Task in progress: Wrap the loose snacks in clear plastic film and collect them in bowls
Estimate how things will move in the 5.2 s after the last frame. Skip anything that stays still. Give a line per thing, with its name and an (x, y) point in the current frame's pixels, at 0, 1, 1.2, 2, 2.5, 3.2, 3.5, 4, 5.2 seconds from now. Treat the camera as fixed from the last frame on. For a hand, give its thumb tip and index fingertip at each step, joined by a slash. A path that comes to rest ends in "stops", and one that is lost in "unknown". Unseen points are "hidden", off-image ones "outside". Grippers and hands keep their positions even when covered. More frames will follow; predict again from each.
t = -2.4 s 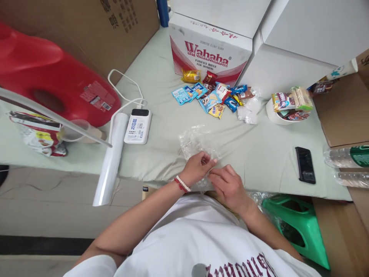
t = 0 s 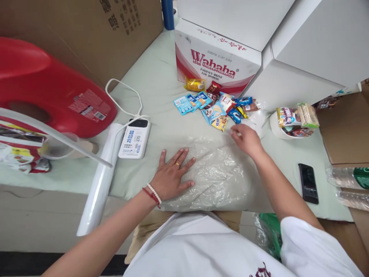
clear plastic film sheet: (212, 172) (212, 172) (211, 172) (212, 167) (210, 172) (208, 176) (207, 174) (209, 160) (205, 164)
yellow cookie packet: (220, 122) (209, 105) (207, 110) (206, 174) stops
dark blue cookie packet: (235, 115) hidden hidden (234, 113) (212, 154) (208, 168) (208, 168) (208, 168) (208, 161)
left hand: (191, 180)/(195, 160) (194, 185)/(192, 158) (194, 182)/(190, 155) (194, 187)/(189, 155) (192, 192)/(189, 155) (173, 184)/(182, 166) (173, 212)/(188, 191) (179, 161)/(176, 167) (186, 171)/(190, 160)
right hand: (228, 135)/(228, 131) (210, 114)/(213, 104) (207, 119)/(211, 106) (232, 118)/(238, 113) (215, 162)/(212, 148) (223, 200)/(220, 177) (230, 198)/(223, 196) (228, 160)/(226, 162) (211, 155)/(208, 149)

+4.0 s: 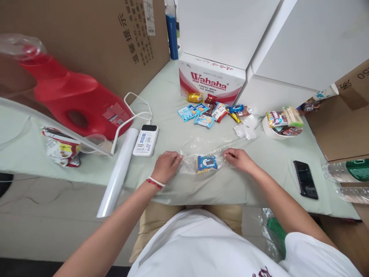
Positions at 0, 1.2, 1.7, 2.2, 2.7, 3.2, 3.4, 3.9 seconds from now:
clear plastic film sheet: (207, 156) (203, 158) (201, 160) (205, 161) (205, 159) (204, 156) (203, 157) (202, 162)
left hand: (181, 157)/(179, 164) (187, 164)/(191, 157) (183, 173)/(186, 174) (181, 170)/(187, 169) (181, 161)/(183, 164) (181, 158)/(178, 158) (183, 157)/(176, 149) (179, 159)/(178, 160)
right hand: (224, 156)/(223, 159) (208, 149)/(205, 146) (208, 167)/(203, 155) (219, 171)/(217, 160) (225, 161)/(227, 163) (211, 143)/(210, 134) (204, 146)/(204, 139) (212, 171)/(201, 168)

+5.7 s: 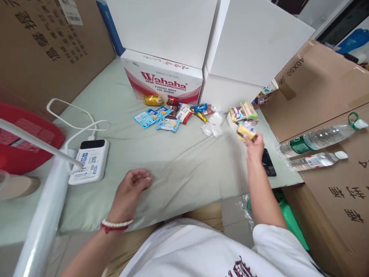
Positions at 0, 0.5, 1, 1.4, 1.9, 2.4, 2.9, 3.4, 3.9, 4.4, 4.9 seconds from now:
clear plastic film sheet: (247, 132) (247, 123) (241, 121) stops
yellow cookie packet: (246, 133) (247, 123) (241, 121) stops
clear plastic film sheet: hidden hidden hidden (209, 131) (211, 131) (188, 168) (183, 174) (185, 176) (193, 177) (176, 174) (185, 165)
left hand: (153, 177)/(145, 173) (142, 185)/(135, 183) (143, 189)/(140, 187) (143, 190)/(141, 188) (140, 193)/(138, 191) (180, 177)/(180, 176) (163, 180)/(162, 185) (166, 175)/(166, 179) (184, 176)/(181, 165) (135, 195)/(126, 190) (164, 183)/(168, 183)
right hand: (242, 136)/(249, 133) (247, 122)/(249, 119) (243, 122)/(245, 120) (241, 127)/(247, 123) (221, 128)/(222, 129) (181, 178)/(186, 176) (203, 170)/(199, 171) (182, 179)/(184, 179) (186, 182)/(189, 180) (195, 163)/(202, 163) (195, 155)/(199, 154)

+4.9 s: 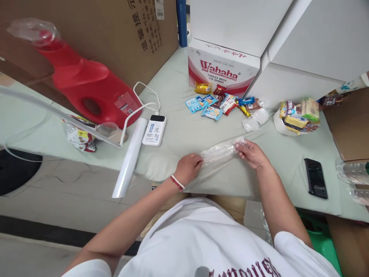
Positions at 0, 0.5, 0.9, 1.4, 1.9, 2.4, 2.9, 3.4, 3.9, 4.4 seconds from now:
clear plastic film sheet: (220, 152) (206, 161) (207, 164) (216, 161) (214, 166) (209, 173) (213, 165) (215, 159) (213, 151) (220, 156)
left hand: (201, 162)/(204, 164) (201, 154)/(199, 157) (188, 153)/(184, 154) (210, 156)/(210, 156) (192, 148)/(187, 152) (195, 163)/(194, 169) (187, 182)/(194, 183) (209, 145)/(205, 152) (188, 126)/(187, 129) (205, 154)/(205, 138)
right hand: (236, 145)/(238, 145) (212, 155)/(214, 158) (222, 159)/(225, 163) (223, 163)/(225, 166) (242, 168)/(244, 172) (223, 159)/(216, 168) (225, 149)/(223, 152) (223, 142)/(221, 140) (242, 138)/(241, 141) (244, 141)/(243, 145)

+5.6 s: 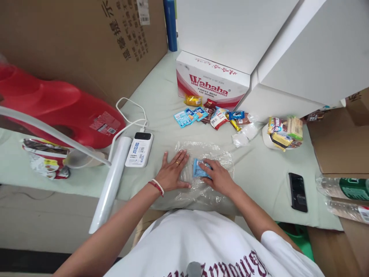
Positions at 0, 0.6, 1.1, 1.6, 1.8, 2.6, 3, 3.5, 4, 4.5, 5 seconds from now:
clear plastic film sheet: (202, 174) (204, 176) (205, 175) (205, 175) (205, 175) (205, 175) (210, 175) (210, 166) (212, 169) stops
yellow snack stick: (235, 124) (235, 124) (235, 124) (232, 123) (232, 130) (206, 184) (206, 180) stops
left hand: (191, 184)/(189, 155) (179, 185)/(190, 170) (171, 195)/(186, 179) (175, 188)/(182, 180) (172, 191)/(181, 178) (181, 210)/(189, 198) (181, 190)/(188, 187) (188, 165)/(189, 165) (189, 163)/(189, 163) (193, 162)/(192, 164) (191, 162)/(191, 164)
right hand: (204, 176)/(200, 163) (209, 178)/(201, 166) (230, 182)/(225, 176) (236, 127)/(236, 122) (241, 134)/(239, 130) (219, 184)/(213, 183) (221, 205)/(217, 197) (220, 173)/(221, 177) (221, 156)/(213, 152) (206, 143)/(204, 145) (220, 162)/(211, 162)

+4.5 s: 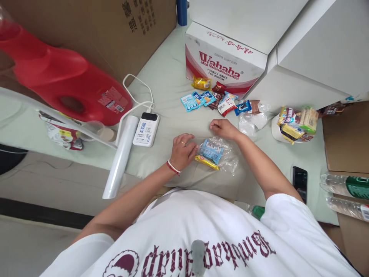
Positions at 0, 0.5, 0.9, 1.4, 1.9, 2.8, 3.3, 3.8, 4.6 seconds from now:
clear plastic film sheet: (216, 155) (214, 155) (216, 156) (213, 155) (214, 144) (213, 146) (213, 145) (208, 147) (207, 148)
light blue snack packet: (212, 151) (212, 151) (212, 151) (209, 150) (211, 145) (214, 143) (212, 144) (208, 144) (207, 145)
yellow snack stick: (207, 162) (207, 162) (207, 162) (204, 159) (210, 155) (215, 155) (215, 155) (211, 157) (205, 154)
left hand: (197, 146)/(196, 147) (195, 145)/(195, 147) (199, 152)/(200, 152) (202, 137)/(201, 140) (198, 133)/(197, 137) (210, 148)/(216, 142) (210, 148)/(213, 142) (210, 150)/(211, 148) (196, 142)/(189, 138)
right hand: (211, 128)/(209, 130) (224, 149)/(215, 148) (208, 132)/(206, 134) (206, 142)/(206, 135) (216, 145)/(218, 148) (230, 134)/(230, 134) (214, 128)/(214, 127) (215, 150)/(210, 148) (209, 159)/(206, 147)

